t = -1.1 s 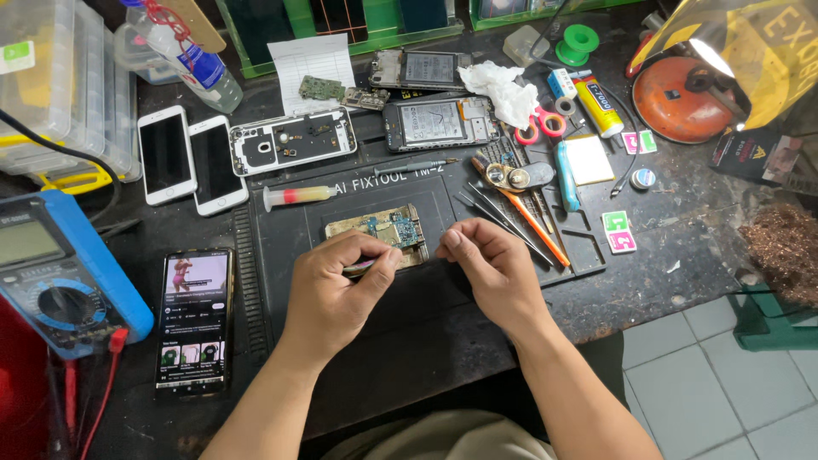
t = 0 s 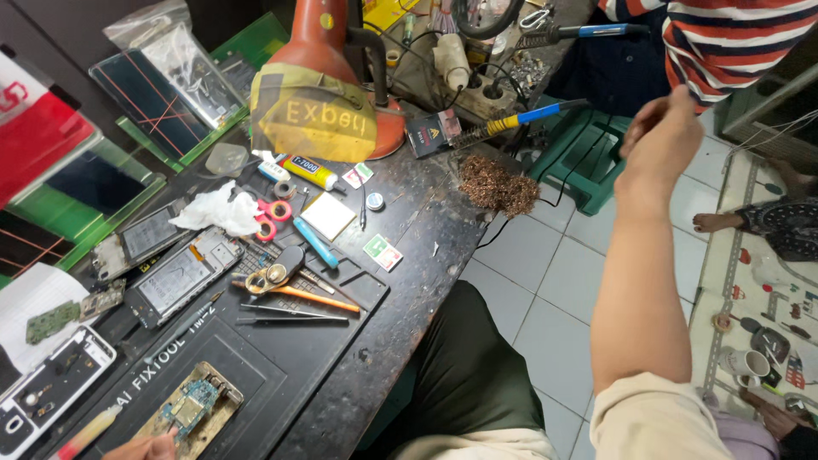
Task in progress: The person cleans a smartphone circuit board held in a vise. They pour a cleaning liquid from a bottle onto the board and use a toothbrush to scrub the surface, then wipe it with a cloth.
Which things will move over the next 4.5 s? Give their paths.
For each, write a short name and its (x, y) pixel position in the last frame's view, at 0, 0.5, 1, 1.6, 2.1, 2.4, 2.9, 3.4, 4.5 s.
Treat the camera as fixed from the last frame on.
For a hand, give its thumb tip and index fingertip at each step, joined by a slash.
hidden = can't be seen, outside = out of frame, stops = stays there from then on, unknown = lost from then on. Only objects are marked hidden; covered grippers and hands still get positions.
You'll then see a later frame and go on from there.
blue and black soldering iron: (585, 31) (591, 19) (678, 115) (218, 420) (171, 425) (163, 427) (189, 413) (221, 422) (149, 435)
small bunch of thin colored wires: hidden hidden hidden outside outside outside (136, 458) (141, 452) outside
right hand: (664, 98)/(641, 122) (590, 22)/(580, 25) (712, 122)/(681, 115) (254, 417)/(258, 403) (195, 434)/(200, 420) (187, 433)/(190, 425) (239, 414)/(231, 372) (259, 407)/(266, 387) (175, 433)/(179, 433)

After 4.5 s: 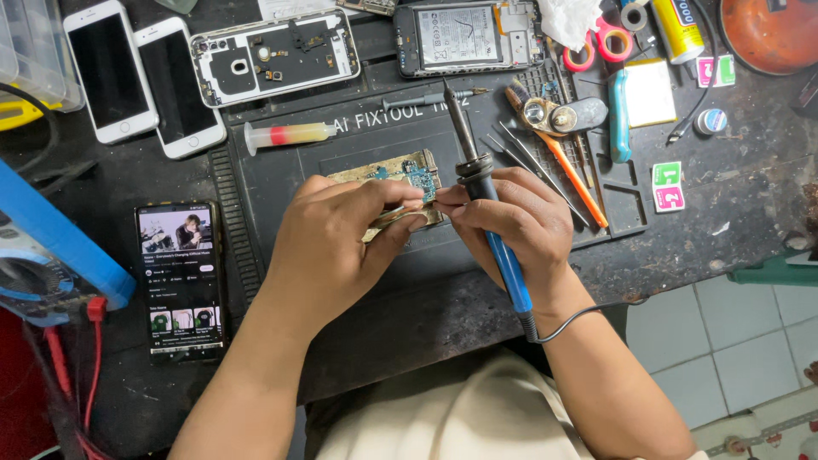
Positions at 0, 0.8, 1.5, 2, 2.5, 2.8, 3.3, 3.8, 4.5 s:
blue and black soldering iron: (491, 213) (473, 216) (516, 235) (509, 242) (493, 248) (484, 257) (477, 262) (491, 255) (504, 238)
left hand: (419, 225)/(415, 212) (411, 216)/(398, 225) (393, 182)/(377, 216) (396, 182)/(376, 208) stops
right hand: (446, 213)/(462, 220) (436, 222)/(446, 223) (499, 240)/(507, 217) (489, 243)/(498, 223) (464, 246)/(484, 235) (454, 253)/(476, 244) (446, 257)/(470, 250) (467, 244)/(489, 243) (476, 227)/(499, 226)

